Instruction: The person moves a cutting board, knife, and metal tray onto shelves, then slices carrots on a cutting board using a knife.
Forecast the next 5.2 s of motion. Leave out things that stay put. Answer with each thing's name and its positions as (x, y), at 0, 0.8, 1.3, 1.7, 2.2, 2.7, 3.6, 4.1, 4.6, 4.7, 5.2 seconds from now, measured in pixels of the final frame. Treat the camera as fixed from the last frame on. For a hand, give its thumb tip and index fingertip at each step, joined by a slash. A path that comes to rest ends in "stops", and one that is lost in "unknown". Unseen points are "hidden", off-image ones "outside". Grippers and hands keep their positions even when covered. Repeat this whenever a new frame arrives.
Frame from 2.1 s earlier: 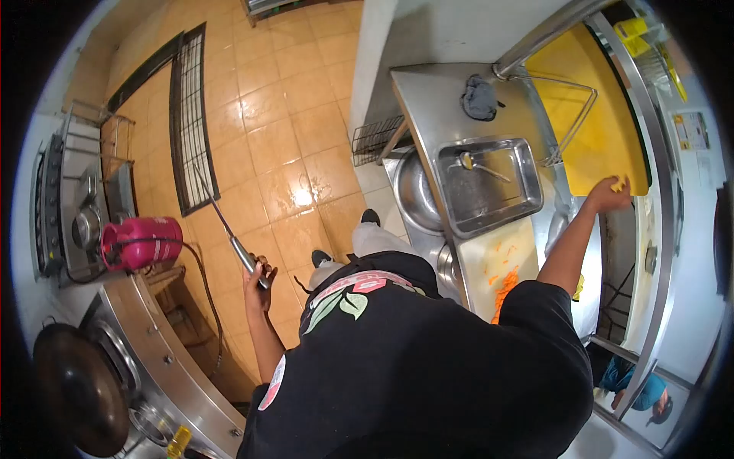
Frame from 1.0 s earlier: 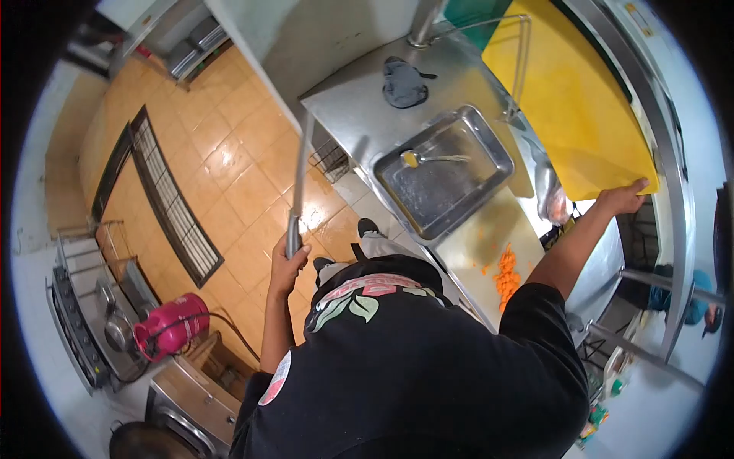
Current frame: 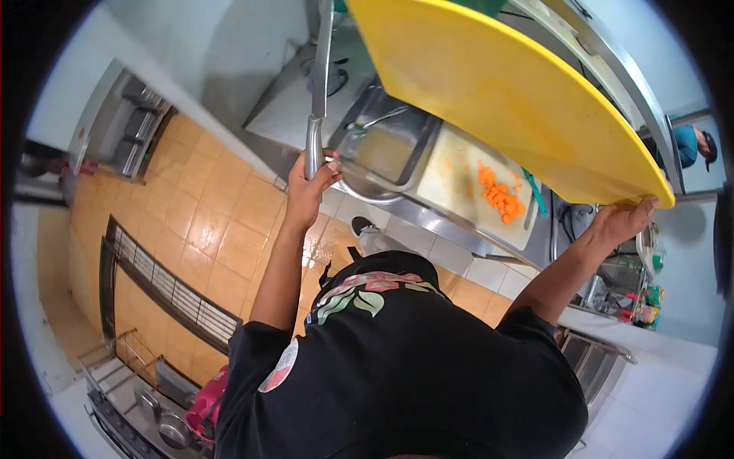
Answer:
yellow cutting board: (510, 98) (168, 309) (161, 284) (201, 261) (220, 274) (181, 277) (124, 292) (121, 198) (117, 122) (120, 112) (162, 49)
chef's knife with steel handle: (319, 92) (195, 371) (157, 350) (147, 267) (110, 309) (122, 278) (66, 339) (75, 248) (79, 175) (79, 159) (118, 82)
dark gray cloth: (333, 78) (333, 78) (333, 78) (333, 78) (333, 78) (330, 73) (209, 227) hidden hidden hidden (220, 26)
left hand: (332, 164)/(329, 151) (207, 359)/(204, 351) (174, 345)/(169, 345) (173, 298)/(169, 289) (156, 321)/(143, 304) (149, 325)/(139, 320) (96, 341)/(91, 345) (92, 246)/(91, 253) (94, 170)/(94, 174) (93, 156)/(93, 160) (130, 81)/(128, 83)
right hand: (656, 201)/(650, 180) (119, 212)/(128, 200) (164, 172)/(166, 179) (297, 182)/(291, 183) (341, 225)/(337, 223) (278, 100)/(281, 78) (190, 216)/(188, 214) (166, 137)/(160, 143) (150, 65)/(147, 73) (157, 58)/(154, 66) (201, 14)/(198, 22)

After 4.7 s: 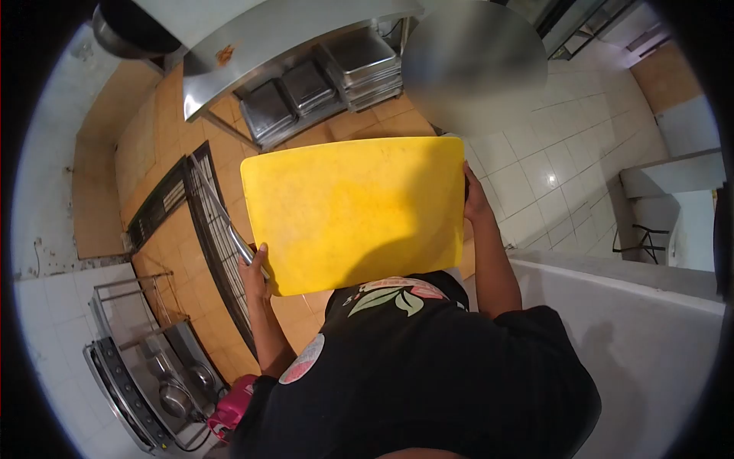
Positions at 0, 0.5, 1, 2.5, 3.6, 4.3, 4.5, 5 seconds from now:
yellow cutting board: (356, 213) (463, 132) (529, 89) (617, 75) (613, 54) (612, 43) (609, 33) (595, 10)
chef's knife with steel handle: (222, 213) (365, 102) (466, 48) (609, 49) (611, 41) (608, 28) (605, 19) outside
left hand: (265, 247)/(260, 247) (397, 146)/(388, 139) (489, 86)/(479, 81) (611, 59)/(604, 49) (615, 53)/(609, 42) (608, 37)/(603, 27) (607, 27)/(601, 18) (592, 7)/outside
right hand: (466, 165)/(447, 164) (528, 112)/(514, 113) (573, 86)/(563, 86) (635, 98)/(629, 99) (625, 63)/(620, 65) (627, 55)/(623, 58) (624, 44)/(620, 46) (605, 8)/(601, 10)

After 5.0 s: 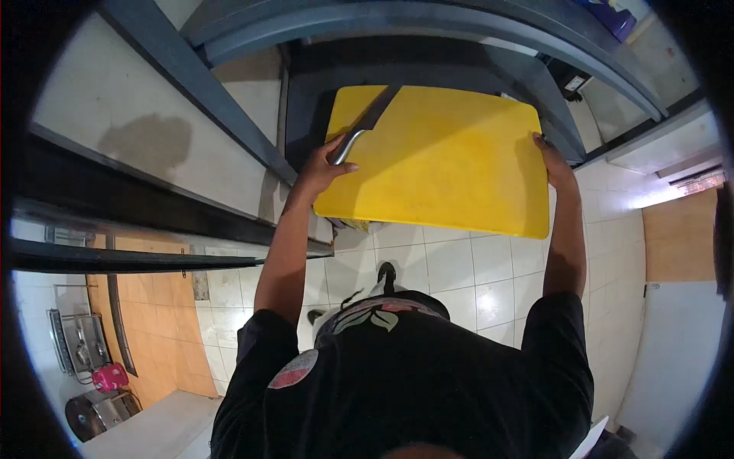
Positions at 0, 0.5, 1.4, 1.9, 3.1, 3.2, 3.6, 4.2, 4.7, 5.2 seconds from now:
yellow cutting board: (436, 158) (437, 154) (423, 148) (408, 142) (398, 201) stops
chef's knife with steel handle: (367, 122) (373, 120) (367, 105) (375, 105) hidden hidden hidden hidden hidden hidden
left hand: (362, 171)/(348, 137) (364, 161)/(351, 136) (385, 197)/(391, 143) (372, 187)/(396, 150) (216, 367)/(220, 363) (200, 354)/(204, 349) (166, 352)/(169, 351) (137, 354)/(140, 354) (97, 298)/(99, 297) (106, 284)/(108, 283)
right hand: (534, 133)/(525, 138) (529, 129)/(523, 138) (514, 171)/(501, 167) (489, 182)/(482, 182) (319, 294)/(322, 286) (307, 312)/(313, 309) (210, 290)/(217, 292) (133, 286)/(137, 287) (128, 280)/(131, 282) (113, 266)/(117, 265)

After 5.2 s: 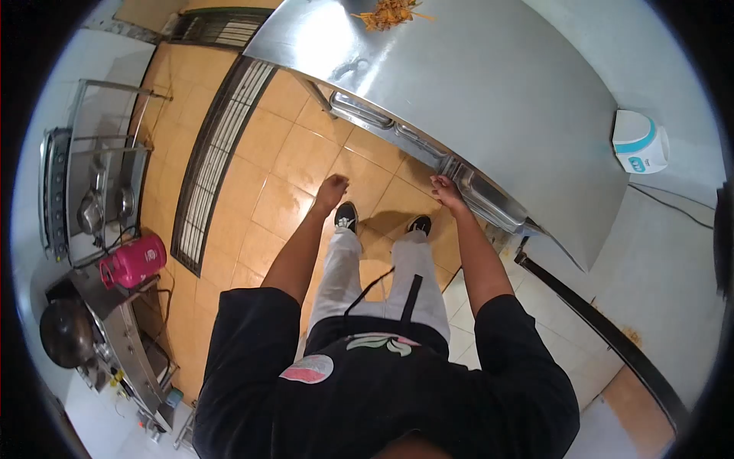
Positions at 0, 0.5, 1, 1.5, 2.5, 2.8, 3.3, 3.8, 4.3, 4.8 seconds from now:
rectangular metal tray: (420, 142) (429, 125) (436, 110) (433, 116) (409, 243) (450, 266) (460, 370) (468, 383) (537, 395) (569, 400)
left hand: (347, 182)/(348, 180) (399, 125)/(399, 118) (410, 126)/(406, 123) (402, 113)/(403, 110) (357, 233)/(350, 224) (378, 285)/(381, 279) (424, 334)/(432, 331) (429, 366)/(435, 358) (516, 377)/(518, 369) (457, 412)/(456, 405)
right hand: (429, 178)/(430, 178) (451, 143)/(463, 142) (437, 135)/(456, 136) (442, 135)/(459, 139) (432, 274)/(436, 254) (466, 301)/(473, 280) (476, 377)/(479, 371) (487, 384)/(487, 378) (530, 394)/(538, 390) (555, 401)/(559, 398)

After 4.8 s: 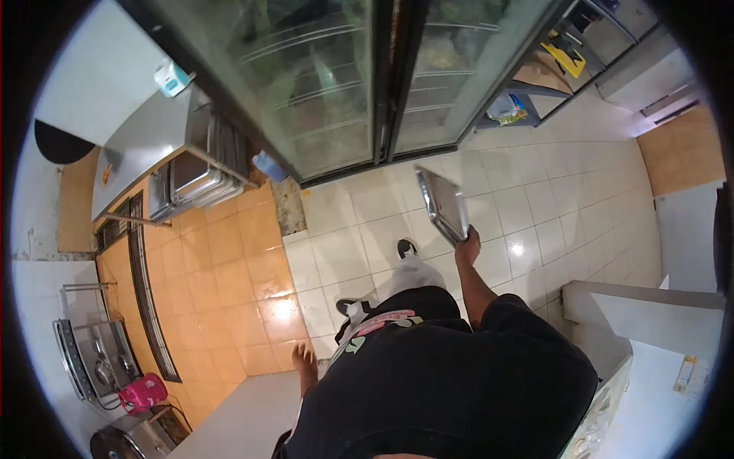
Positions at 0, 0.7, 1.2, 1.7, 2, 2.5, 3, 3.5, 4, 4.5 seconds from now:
rectangular metal tray: (442, 205) (607, 99) (575, 31) (562, 32) (578, 33) hidden hidden hidden hidden hidden
left hand: (295, 346)/(297, 341) (386, 252)/(384, 248) (452, 217)/(448, 216) (449, 231)/(445, 231) (420, 209)/(414, 207) (300, 273)/(305, 266) (170, 309)/(176, 307) (148, 386)/(150, 379) (160, 410)/(160, 405) (153, 418)/(154, 416)
right hand: (464, 236)/(467, 226) (606, 127)/(602, 124) (588, 50)/(581, 47) (572, 47)/(566, 47) (552, 74)/(549, 76) (322, 189)/(318, 193) (181, 297)/(183, 303) (142, 369)/(147, 370) (114, 353)/(118, 355) (127, 415)/(130, 416)

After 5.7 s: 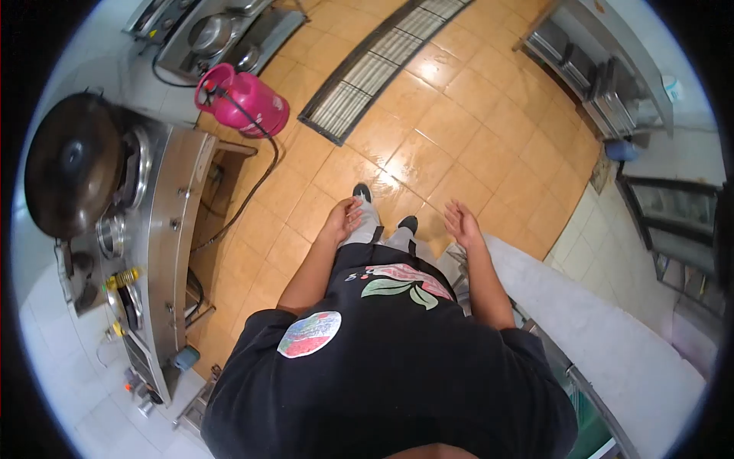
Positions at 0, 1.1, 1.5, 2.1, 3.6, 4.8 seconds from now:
carrot chunk: hidden hidden hidden (426, 458) (453, 454) (430, 444)
left hand: (351, 198)/(358, 198) (408, 307)/(406, 308) (435, 428)/(431, 426) (427, 456)/(432, 458) (449, 454)/(458, 457) (425, 444)/(436, 445)
right hand: (459, 202)/(451, 198) (424, 428)/(427, 425) outside outside outside (382, 455)/(396, 457)

